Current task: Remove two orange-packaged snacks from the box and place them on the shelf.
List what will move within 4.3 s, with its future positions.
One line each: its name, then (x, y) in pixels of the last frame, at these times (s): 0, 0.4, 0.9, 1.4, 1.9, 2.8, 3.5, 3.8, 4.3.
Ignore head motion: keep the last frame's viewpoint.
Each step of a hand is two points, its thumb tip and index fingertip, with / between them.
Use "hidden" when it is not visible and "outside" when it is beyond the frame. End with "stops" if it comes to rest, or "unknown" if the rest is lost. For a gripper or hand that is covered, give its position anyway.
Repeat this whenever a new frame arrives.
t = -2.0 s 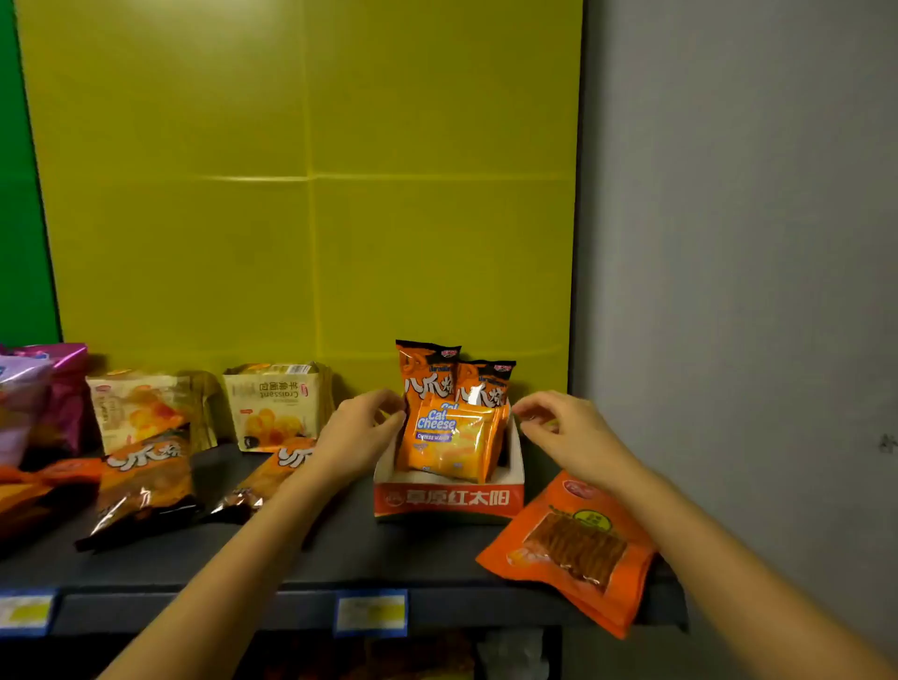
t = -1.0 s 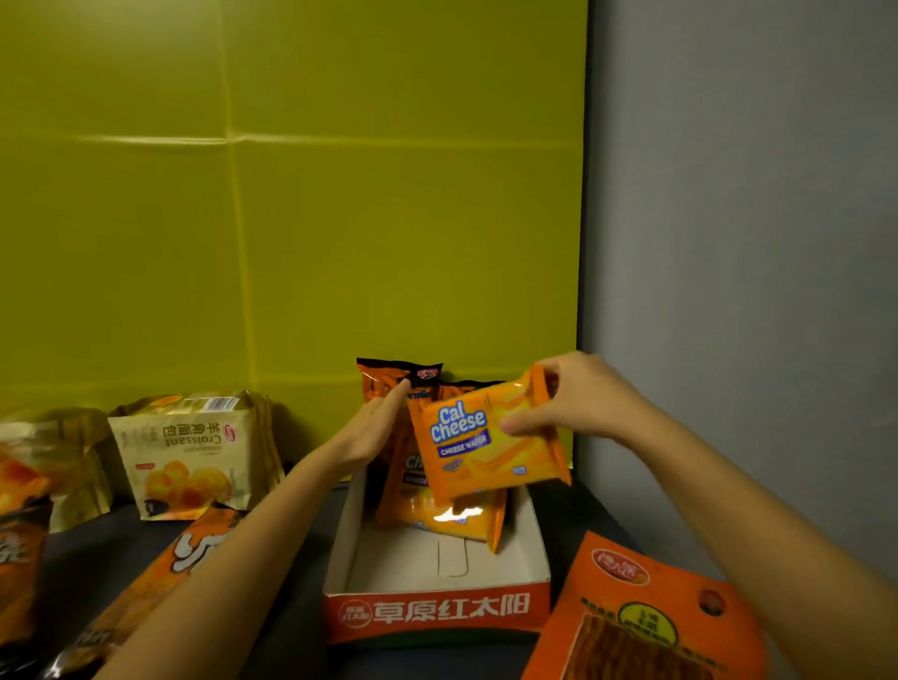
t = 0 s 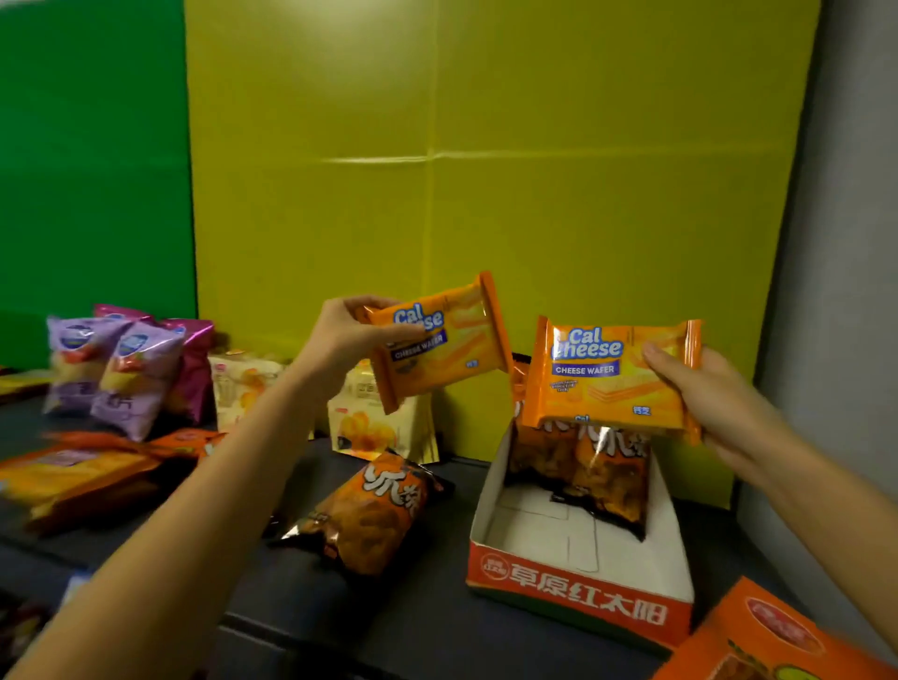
orange Cal Cheese wafer pack: (615, 376) (337, 386) outside outside outside (34, 306) (50, 330) (50, 343) (55, 368)
orange Cal Cheese wafer pack: (438, 341) outside outside outside outside outside outside outside outside
left hand: (424, 333)/(407, 312) outside outside outside outside outside outside outside outside
right hand: (641, 344)/(630, 343) (362, 351)/(363, 362) outside outside outside (30, 293)/(65, 298) (46, 314)/(70, 319) (47, 326)/(70, 332) (49, 350)/(77, 359)

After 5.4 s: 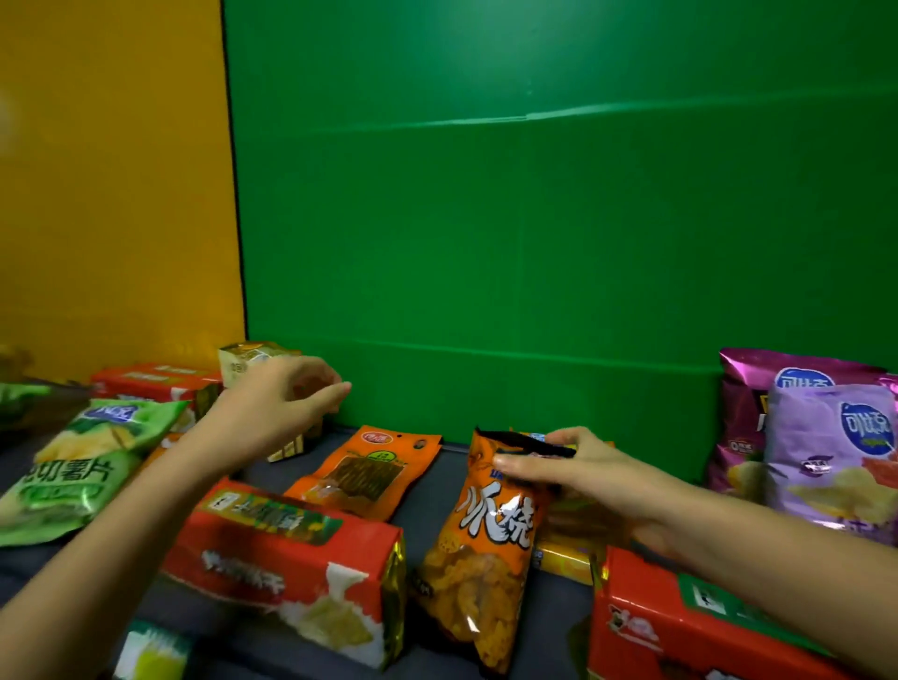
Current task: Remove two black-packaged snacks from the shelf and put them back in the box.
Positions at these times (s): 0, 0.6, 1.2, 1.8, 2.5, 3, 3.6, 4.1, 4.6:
black and orange snack bag: (488, 544) (483, 476) (398, 429) (394, 410) hidden hidden hidden hidden hidden
black and orange snack bag: (206, 458) (206, 458) (205, 447) (143, 309) outside hidden hidden hidden hidden
left hand: (359, 385)/(345, 402) (160, 471)/(168, 469) (219, 462)/(192, 449) (157, 361)/(75, 287) outside/(826, 357) unknown
right hand: (494, 462)/(526, 438) (473, 444)/(495, 383) (409, 388)/(494, 327) (443, 342)/(539, 306) unknown

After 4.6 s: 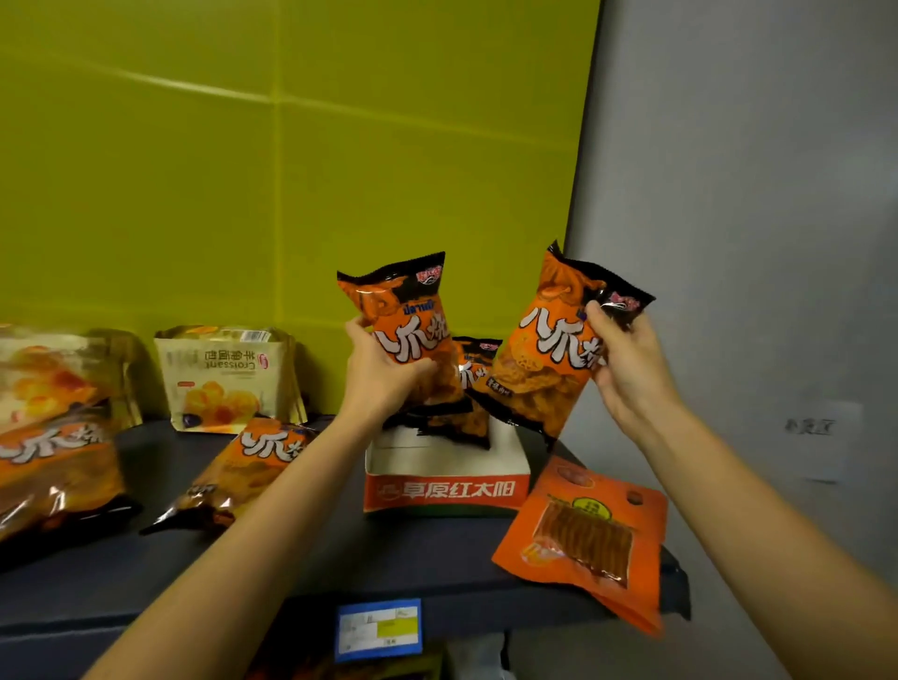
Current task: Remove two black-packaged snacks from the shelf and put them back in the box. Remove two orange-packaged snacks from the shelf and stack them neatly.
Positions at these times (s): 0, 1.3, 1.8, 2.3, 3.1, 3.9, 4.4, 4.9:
black and orange snack bag: (558, 348) (480, 400) (518, 400) (518, 400) (518, 400) (518, 400) hidden hidden
black and orange snack bag: (407, 336) (409, 384) (424, 387) (424, 387) (424, 387) hidden hidden hidden
orange spicy strip packet: (586, 540) (586, 540) (586, 540) (600, 541) (890, 540) (429, 470) outside hidden
orange spicy strip packet: hidden hidden hidden hidden (616, 545) outside hidden hidden
left hand: (436, 362)/(381, 316) (419, 402)/(390, 374) (483, 432)/(474, 428) (529, 498)/(528, 530) (611, 530)/(565, 509) outside unknown
right hand: (585, 305)/(589, 290) (481, 362)/(508, 346) (636, 429)/(649, 438) (637, 504)/(671, 541) outside/(894, 536) (488, 418)/(475, 443) outside outside

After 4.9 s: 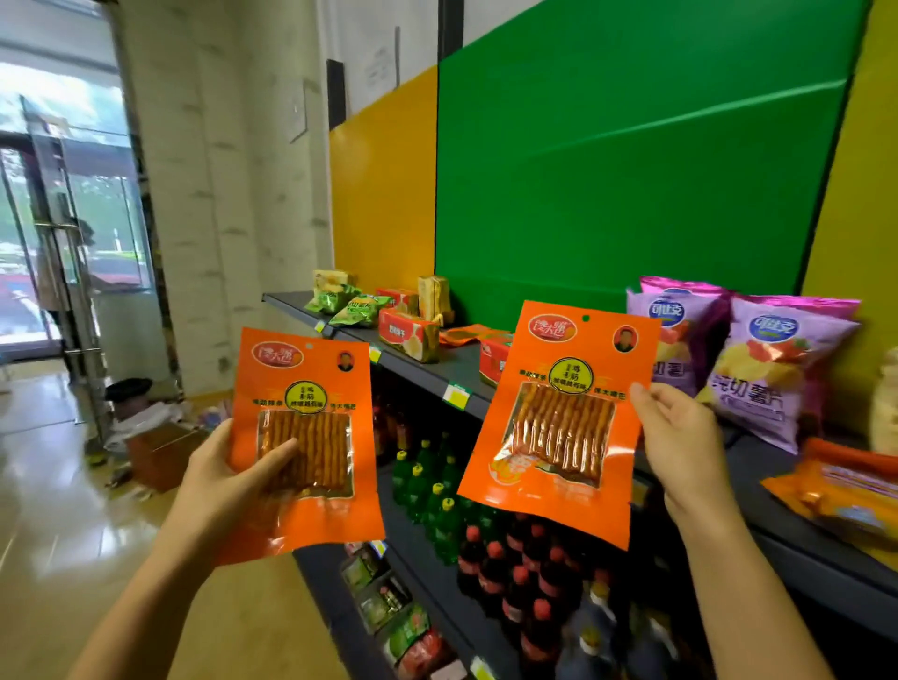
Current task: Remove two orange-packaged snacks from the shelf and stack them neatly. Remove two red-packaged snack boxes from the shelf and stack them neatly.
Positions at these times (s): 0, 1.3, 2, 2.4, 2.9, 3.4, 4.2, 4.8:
orange spicy strip packet: (561, 421) (508, 281) (486, 303) (475, 333) stops
orange spicy strip packet: (302, 446) (386, 266) (444, 307) (441, 322) hidden hidden hidden hidden
red biscuit box: (495, 359) (495, 359) (495, 359) (495, 359) (495, 359) (495, 359) (499, 359) (425, 295)
red biscuit box: (408, 334) (408, 334) (408, 334) (408, 334) (408, 334) (408, 334) (406, 333) (353, 281)
left hand: (296, 439)/(281, 412) (382, 265)/(383, 260) (444, 311)/(440, 307) (443, 322)/(440, 321) unknown
right hand: (624, 375)/(609, 399) (503, 265)/(512, 278) (496, 283)/(485, 290) (486, 316)/(475, 320) (465, 323)/(463, 331) (462, 307)/(462, 310) (467, 362)/(526, 347) (401, 297)/(435, 284)

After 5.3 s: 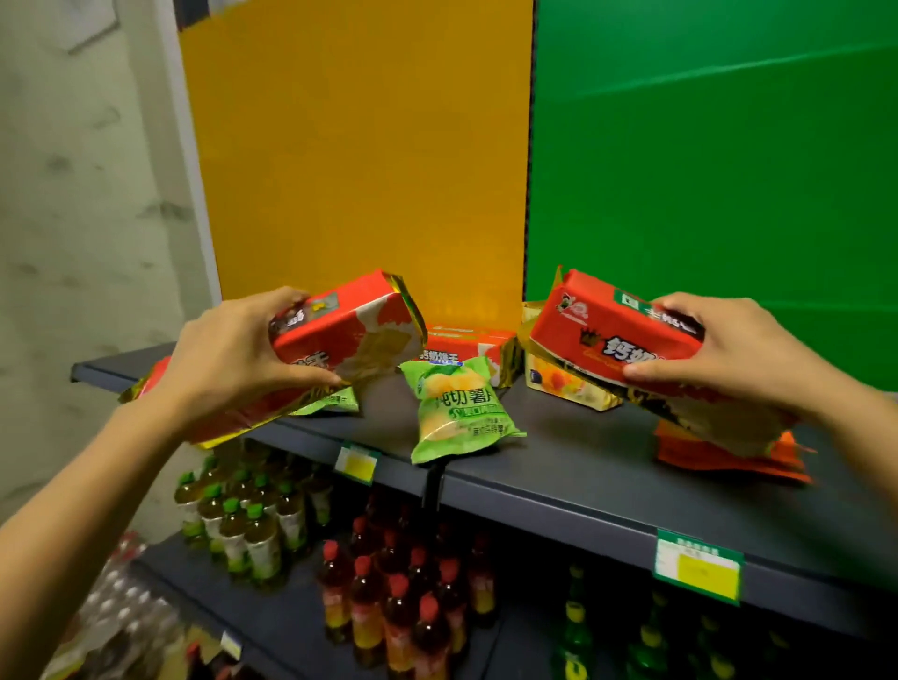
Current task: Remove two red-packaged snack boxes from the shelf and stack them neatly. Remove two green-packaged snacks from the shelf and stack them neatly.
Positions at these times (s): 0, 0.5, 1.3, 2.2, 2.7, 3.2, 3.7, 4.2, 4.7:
red biscuit box: (652, 358) (475, 305) (431, 351) (437, 347) stops
red biscuit box: (288, 358) (252, 319) (322, 291) (375, 294) (374, 317) (372, 340) (371, 363) stops
green potato chip bag: (457, 408) (457, 408) (457, 408) (438, 421) (452, 403) (466, 385) (479, 368) (458, 368) (446, 370)
green potato chip bag: (330, 401) (330, 401) (330, 401) (330, 401) (330, 401) (330, 401) (327, 381) (339, 389) (287, 332)
left hand: (347, 377)/(320, 291) (295, 337)/(273, 270) (342, 306)/(342, 252) (387, 319)/(396, 259) unknown
right hand: (624, 377)/(625, 322) (433, 318)/(458, 276) (407, 355)/(421, 322) (399, 383)/(438, 397) unknown

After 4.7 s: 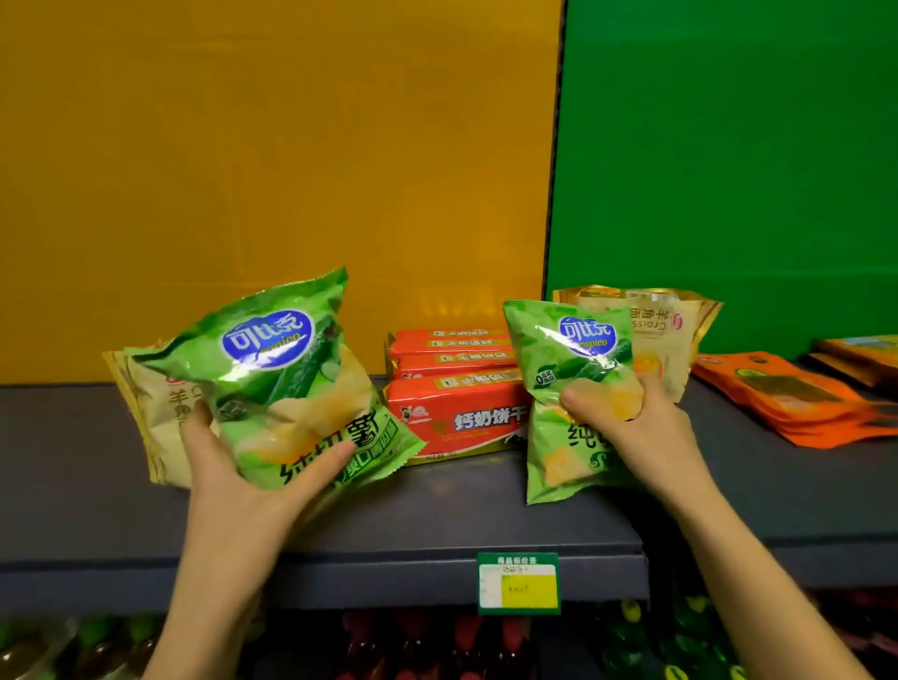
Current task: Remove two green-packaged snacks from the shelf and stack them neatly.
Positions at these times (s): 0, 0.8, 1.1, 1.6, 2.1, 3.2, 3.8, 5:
green potato chip bag: (578, 397) outside outside outside outside outside outside outside
green potato chip bag: (288, 386) outside outside outside outside outside outside outside
left hand: (364, 456)/(249, 362) outside outside outside outside outside outside outside
right hand: (568, 396)/(596, 370) outside outside outside outside outside outside outside

